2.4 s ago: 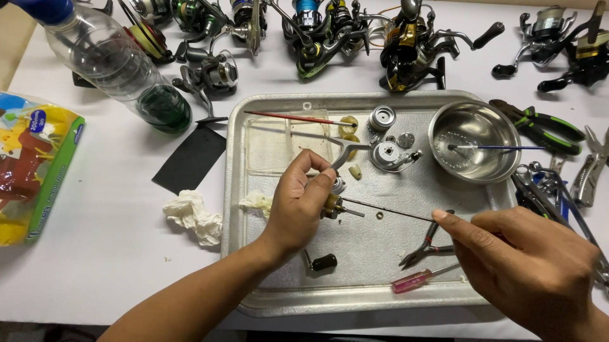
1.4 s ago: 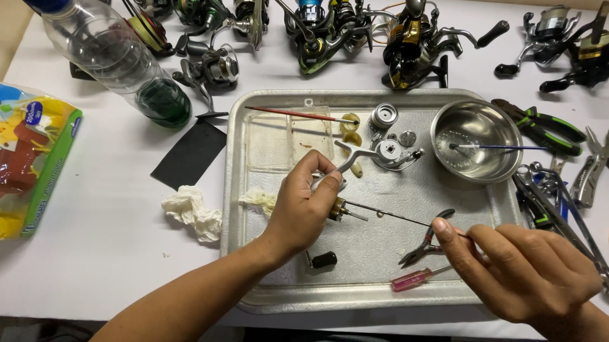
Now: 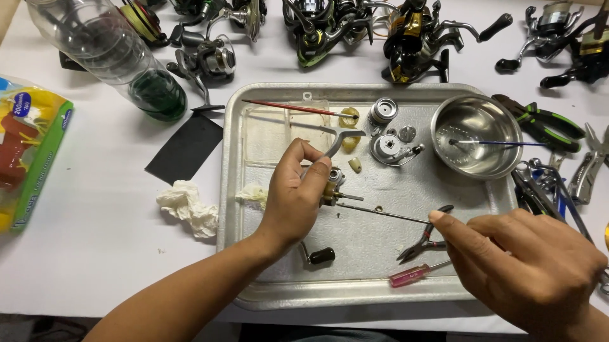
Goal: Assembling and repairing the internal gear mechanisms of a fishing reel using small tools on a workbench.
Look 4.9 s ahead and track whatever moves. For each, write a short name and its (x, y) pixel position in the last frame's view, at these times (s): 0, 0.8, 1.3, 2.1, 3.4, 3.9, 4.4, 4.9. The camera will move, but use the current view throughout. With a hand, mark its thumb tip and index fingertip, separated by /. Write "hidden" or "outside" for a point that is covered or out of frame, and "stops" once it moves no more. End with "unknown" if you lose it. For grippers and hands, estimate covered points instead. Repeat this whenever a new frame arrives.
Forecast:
silver fishing reel body: (325, 181) (328, 183) (324, 180) (319, 176) (338, 170) (344, 170) (370, 173) (382, 188)
long screwdriver with clear handle: (424, 222) (422, 224) (418, 228) (409, 220) (453, 206) (449, 209) (411, 170) (411, 170)
left hand: (327, 161)/(323, 168) (330, 164)/(326, 174) (325, 163)/(321, 169) (317, 158)/(311, 170) (331, 154)/(334, 153) (335, 157)/(338, 152) (368, 185)/(370, 163) (390, 215)/(379, 178)
right hand: (442, 222)/(436, 216) (435, 223)/(431, 219) (441, 230)/(423, 225) (429, 226)/(415, 215) (472, 219)/(465, 207) (458, 223)/(455, 204) (428, 245)/(401, 171) (431, 200)/(403, 203)

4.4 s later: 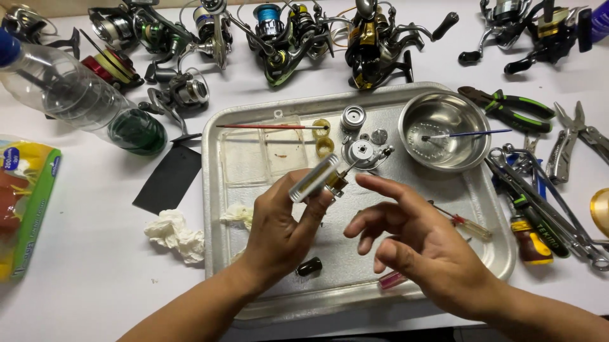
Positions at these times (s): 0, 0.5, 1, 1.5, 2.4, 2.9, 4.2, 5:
silver fishing reel body: (328, 182) (344, 194) (354, 213) (358, 219) (363, 231) (363, 227) (341, 203) (299, 169)
left hand: (325, 195)/(329, 173) (354, 220)/(339, 186) (331, 196)/(346, 191) (340, 212)/(347, 199) (344, 226)/(348, 212) (348, 222)/(345, 210) (326, 199)/(327, 192) (284, 175)/(275, 164)
right hand: (381, 246)/(359, 176) (390, 200)/(367, 207) (424, 186)/(420, 208) (415, 183)/(395, 194) (406, 184)/(386, 184) (402, 182)/(382, 180) (441, 155)/(413, 152) (384, 206)/(381, 203)

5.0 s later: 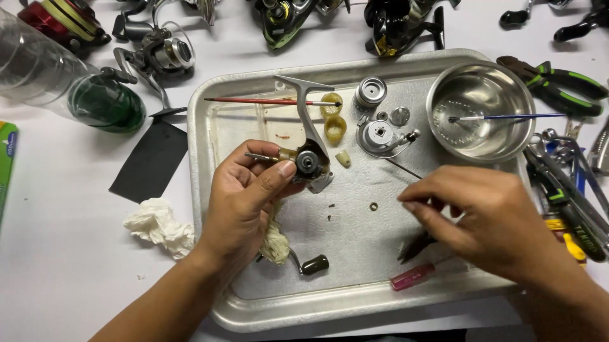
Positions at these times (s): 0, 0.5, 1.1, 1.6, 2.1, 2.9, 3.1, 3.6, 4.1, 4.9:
silver fishing reel body: (307, 160) (304, 161) (283, 150) (259, 141) (265, 148) (316, 185) (330, 194) (339, 208) (337, 207) (336, 203)
red paintbrush: (271, 102) (271, 102) (271, 102) (271, 102) (261, 102) (502, 136) (479, 183) (471, 199) (469, 226) (455, 251)
left hand: (289, 168)/(278, 152) (289, 175)/(278, 157) (266, 162)/(256, 149) (245, 156)/(232, 145) (245, 158)/(238, 147) (301, 188)/(296, 177) (314, 201)/(306, 189) (322, 210)/(312, 199) stops
right hand: (408, 207)/(405, 203) (371, 213)/(380, 210) (373, 224)/(374, 220) (387, 192)/(389, 181) (279, 110)/(279, 95) (451, 152)/(473, 130) (430, 195)/(459, 177) (410, 206)/(431, 198) (398, 227)/(413, 219) (379, 237)/(390, 236)

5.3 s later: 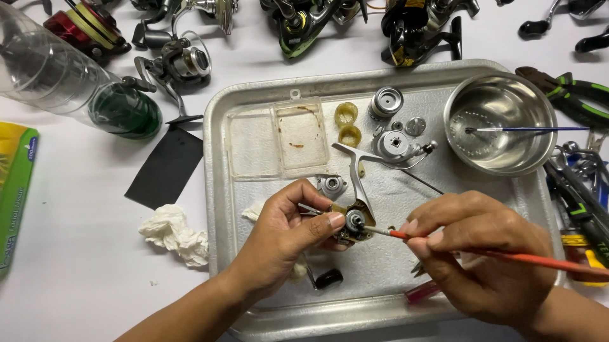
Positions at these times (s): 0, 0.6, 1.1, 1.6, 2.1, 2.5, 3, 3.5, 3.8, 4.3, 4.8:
silver fishing reel body: (355, 219) (355, 220) (355, 220) (355, 220) (359, 220) (361, 221) (354, 212) (308, 174) (307, 174) (313, 181) (346, 208)
red paintbrush: (490, 253) (490, 251) (496, 231) (497, 222) (482, 290) (479, 304) (496, 294) (487, 150) (404, 136) (468, 138) (500, 253)
left hand: (341, 219)/(326, 212) (341, 219)/(325, 213) (340, 218)/(324, 212) (341, 218)/(327, 213) (348, 230)/(328, 219) (347, 229)/(329, 219) (337, 219)/(323, 212) (292, 184)/(279, 184) (292, 184)/(281, 186) (299, 187)/(286, 187) (330, 213)/(318, 208)
right hand: (414, 248)/(433, 246) (414, 248)/(433, 246) (424, 232)/(445, 227) (421, 232)/(436, 227) (400, 261)/(411, 255) (402, 271)/(416, 271) (405, 264)/(428, 266) (409, 152)/(424, 143) (369, 139)/(368, 139) (402, 136)/(425, 133) (443, 247)/(466, 238)

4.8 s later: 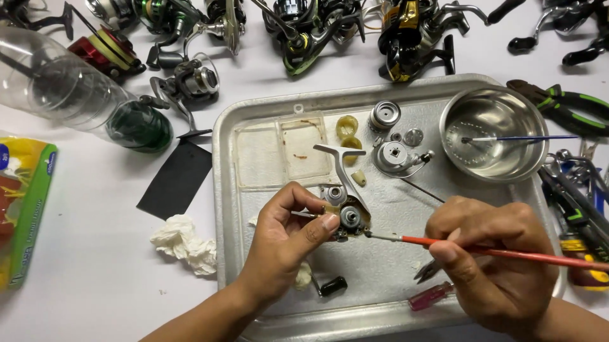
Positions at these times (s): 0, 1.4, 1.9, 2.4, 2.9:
silver fishing reel body: (349, 215) (371, 243) (374, 248) (374, 253) (372, 253)
red paintbrush: (490, 251) (504, 262) (505, 270) (503, 275) (501, 296)
left hand: (334, 220)/(323, 215) (361, 259)/(348, 238) (372, 271)/(358, 246) (377, 273)/(361, 251) (377, 272)/(362, 251)
right hand: (441, 249)/(462, 240) (443, 254)/(465, 256) (440, 260)/(462, 265) (436, 263)/(455, 269) (430, 283)/(455, 282)

